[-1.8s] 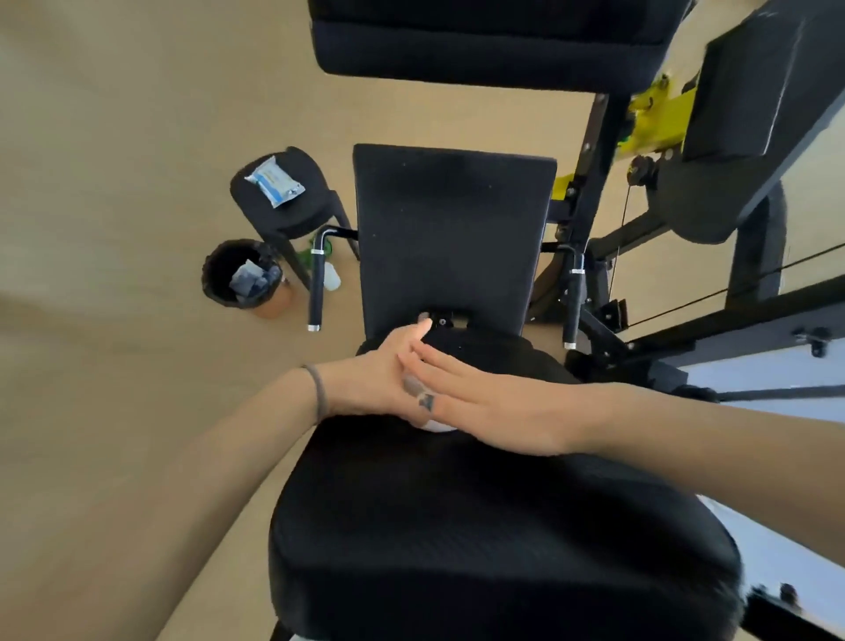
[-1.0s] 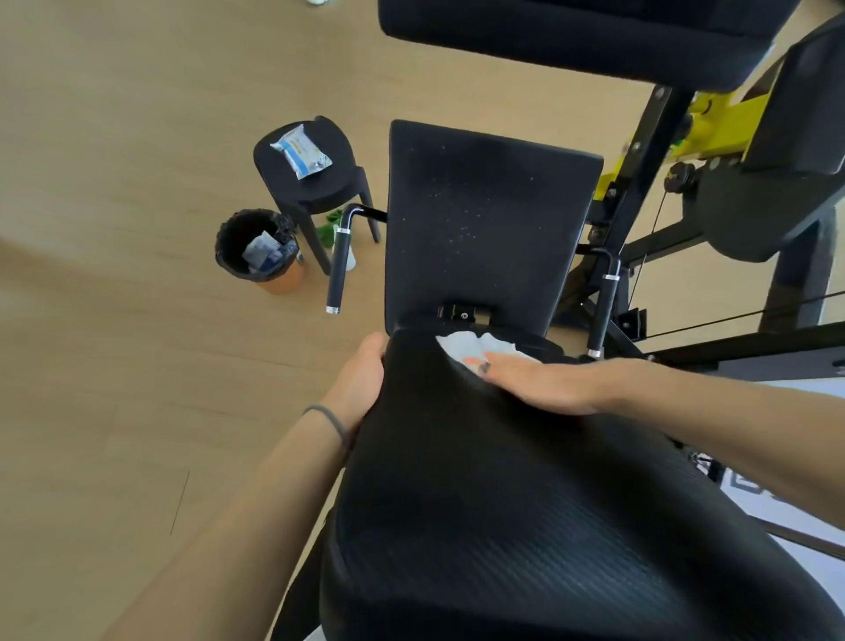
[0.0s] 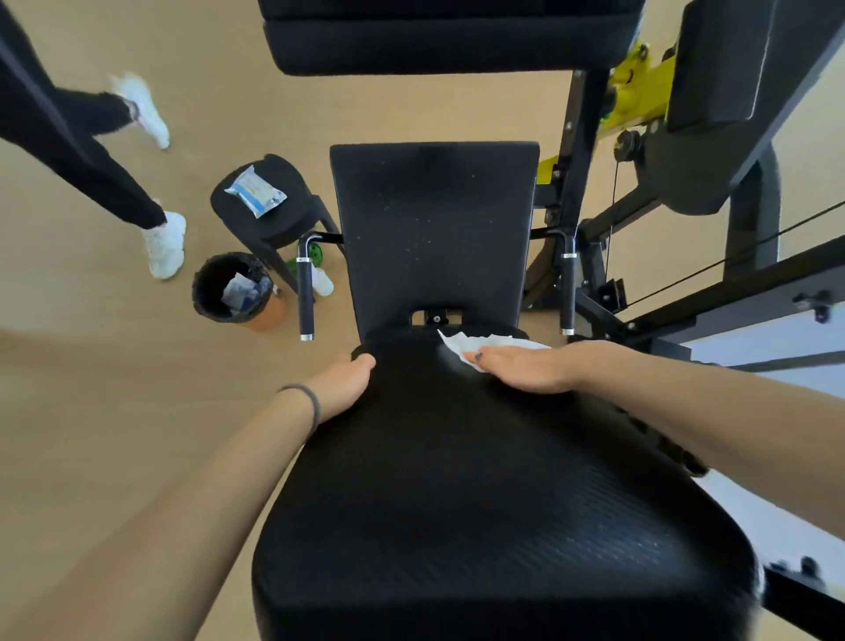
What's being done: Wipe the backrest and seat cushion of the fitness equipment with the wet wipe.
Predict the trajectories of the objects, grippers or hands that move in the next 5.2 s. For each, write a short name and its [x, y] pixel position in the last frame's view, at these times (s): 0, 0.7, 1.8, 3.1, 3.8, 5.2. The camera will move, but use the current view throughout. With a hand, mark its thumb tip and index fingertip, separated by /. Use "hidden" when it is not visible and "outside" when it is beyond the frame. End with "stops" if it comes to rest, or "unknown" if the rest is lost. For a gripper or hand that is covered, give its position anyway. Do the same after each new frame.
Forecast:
white wet wipe: [483, 348] [589, 389] [523, 328] [398, 415] [598, 441] [456, 429]
left hand: [367, 356]/[358, 362] [538, 383]/[500, 364] [534, 388]/[506, 368] [394, 357]/[410, 365] [559, 465]/[591, 446] [415, 436]/[400, 448]
right hand: [475, 352]/[465, 374] [579, 402]/[560, 407] [509, 321]/[515, 337] [405, 453]/[383, 437] [659, 415]/[611, 427] [559, 396]/[562, 418]

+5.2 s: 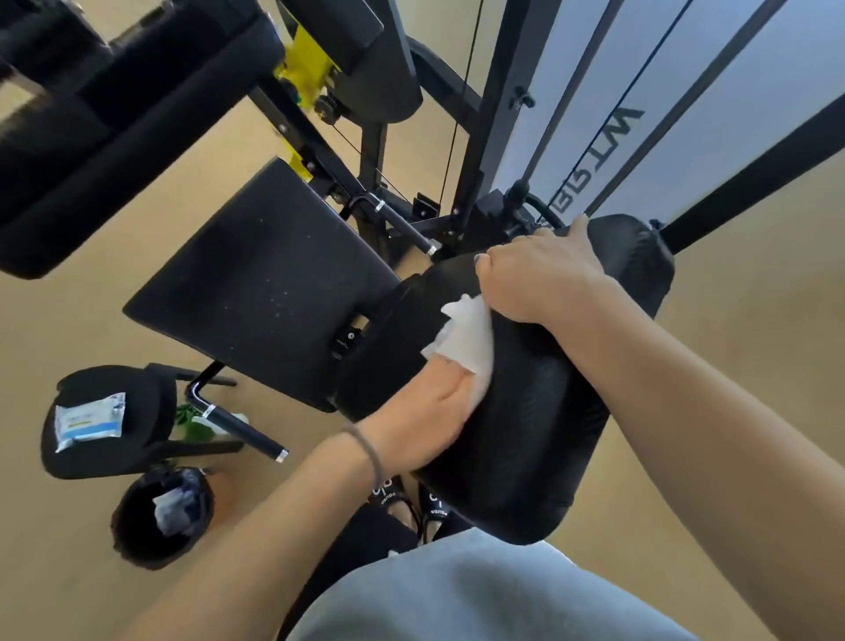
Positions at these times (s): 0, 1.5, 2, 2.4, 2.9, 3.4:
white wet wipe: [463, 341] hidden [376, 320] [360, 341] [342, 365] [401, 271]
right hand: [488, 256]/[500, 271] [372, 324]/[383, 316] [387, 296]/[403, 293] [383, 297]/[395, 284] [384, 292]/[394, 281] [407, 255]/[436, 268]

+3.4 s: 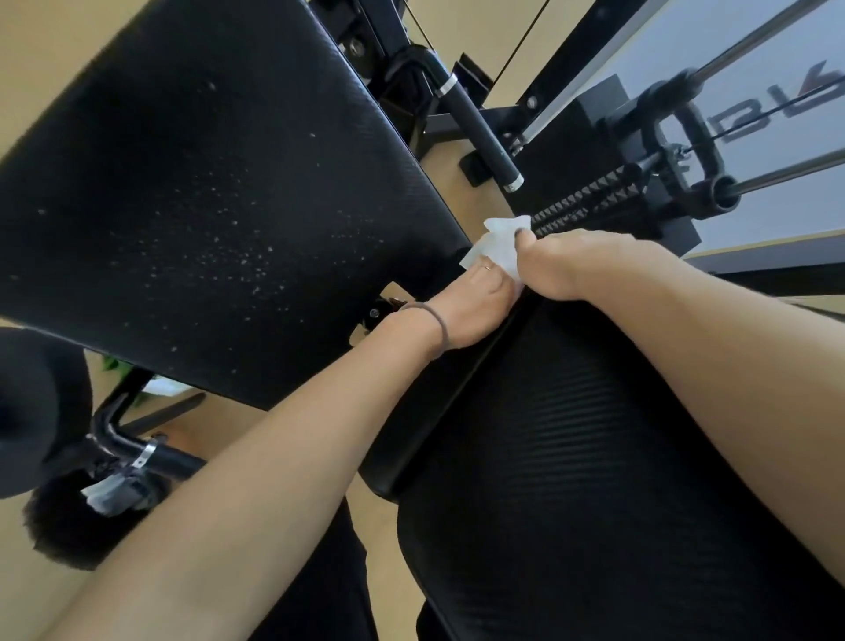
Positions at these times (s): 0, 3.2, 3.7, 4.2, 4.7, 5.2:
white wet wipe: [498, 247] [506, 256] [516, 236] [350, 414] [347, 400] [263, 448]
left hand: [496, 279]/[501, 292] [518, 294]/[524, 282] [526, 281]/[527, 271] [369, 434]/[374, 442] [362, 424]/[366, 432] [239, 478]/[246, 468]
right hand: [527, 225]/[559, 247] [540, 235]/[564, 261] [535, 230]/[563, 256] [516, 266]/[566, 267] [426, 346]/[457, 314] [307, 392]/[303, 386]

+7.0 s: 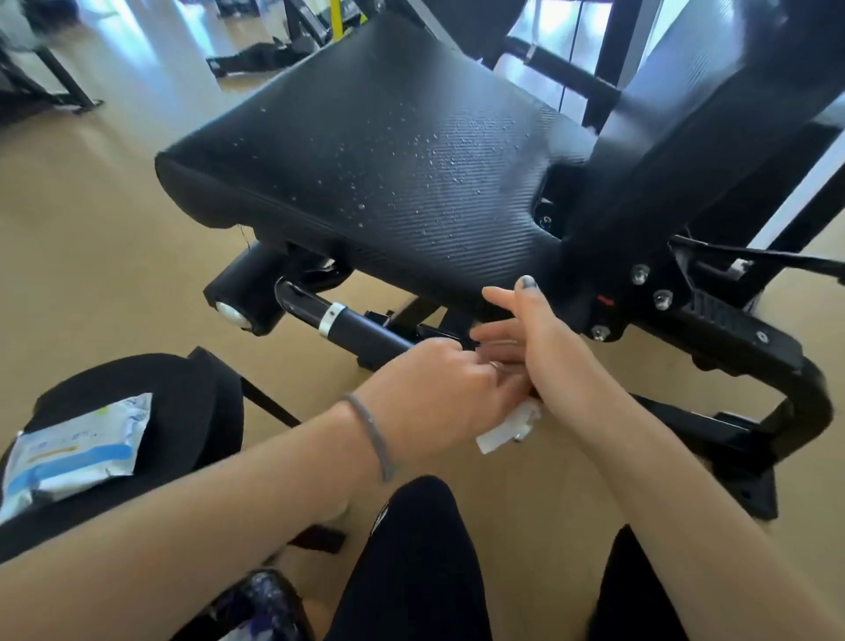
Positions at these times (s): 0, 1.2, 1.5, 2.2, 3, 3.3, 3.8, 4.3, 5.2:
white wet wipe: [511, 426] [422, 217] [387, 189] [472, 184] [453, 219] [514, 235] [474, 225] [341, 201] [192, 154]
left hand: [483, 381]/[484, 387] [447, 259]/[413, 142] [374, 236]/[320, 153] [338, 226]/[327, 192] [315, 214]/[321, 188] [311, 210]/[305, 169] [171, 140]/[191, 160] [168, 146]/[191, 148] [150, 141]/[181, 134]
right hand: [516, 277]/[475, 283] [447, 208]/[442, 177] [382, 219]/[371, 183] [445, 199]/[460, 169] [452, 236]/[441, 198] [490, 241]/[505, 210] [464, 249]/[444, 215] [368, 250]/[327, 218] [181, 134]/[156, 134]

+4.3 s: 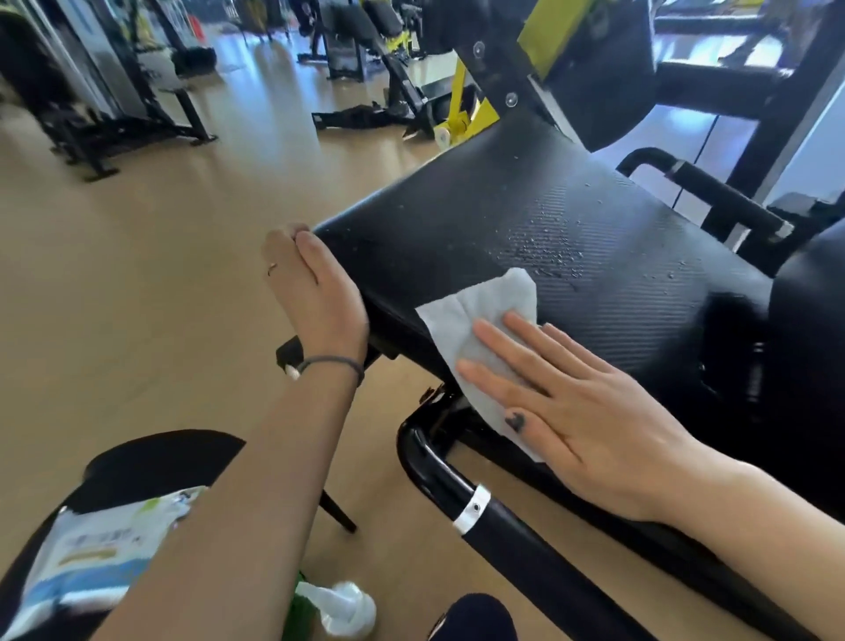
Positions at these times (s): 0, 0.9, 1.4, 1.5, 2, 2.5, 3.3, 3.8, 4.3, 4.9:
white wet wipe: [485, 337] [320, 248] [351, 251] [380, 234] [508, 318] [559, 232] [601, 231] [672, 261] [680, 259] [721, 254]
left hand: [299, 240]/[318, 239] [282, 232]/[309, 220] [283, 244]/[267, 217] [283, 246]/[268, 217] [315, 229]/[276, 202] [442, 197]/[425, 236] [546, 279]/[524, 278] [543, 285]/[520, 284] [537, 290]/[518, 287] [537, 293]/[511, 294]
right hand: [509, 403]/[464, 353] [316, 231]/[287, 222] [353, 273]/[316, 234] [392, 244]/[361, 210] [527, 353]/[480, 307] [555, 247]/[540, 216] [578, 249]/[581, 218] [634, 270]/[657, 250] [639, 267]/[666, 250] [695, 251]/[726, 250]

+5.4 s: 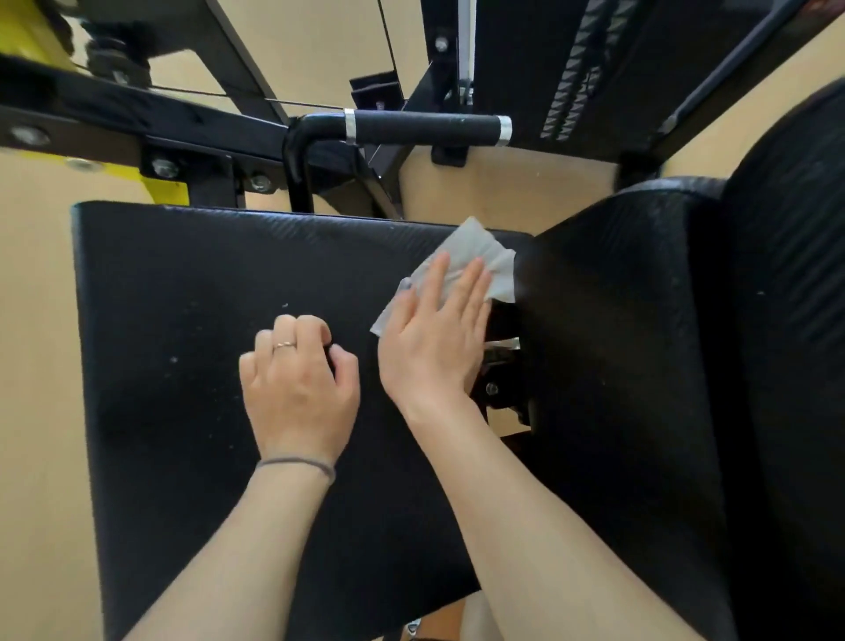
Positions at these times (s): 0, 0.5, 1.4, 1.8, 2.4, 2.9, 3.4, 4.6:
white wet wipe: [456, 268] [383, 214] [414, 235] [385, 294] [618, 283] [626, 265] [576, 224] [484, 310]
left hand: [330, 350]/[320, 349] [321, 336]/[315, 337] [319, 332]/[316, 335] [400, 304]/[393, 286] [653, 310]/[704, 325] [644, 291]/[647, 330] [597, 231]/[608, 256] [443, 265]/[473, 266]
right hand: [414, 285]/[459, 253] [359, 224]/[360, 215] [380, 262]/[399, 228] [398, 263]/[368, 301] [622, 84]/[638, 98] [624, 121]/[629, 130] [621, 159]/[629, 142] [543, 167]/[532, 188]

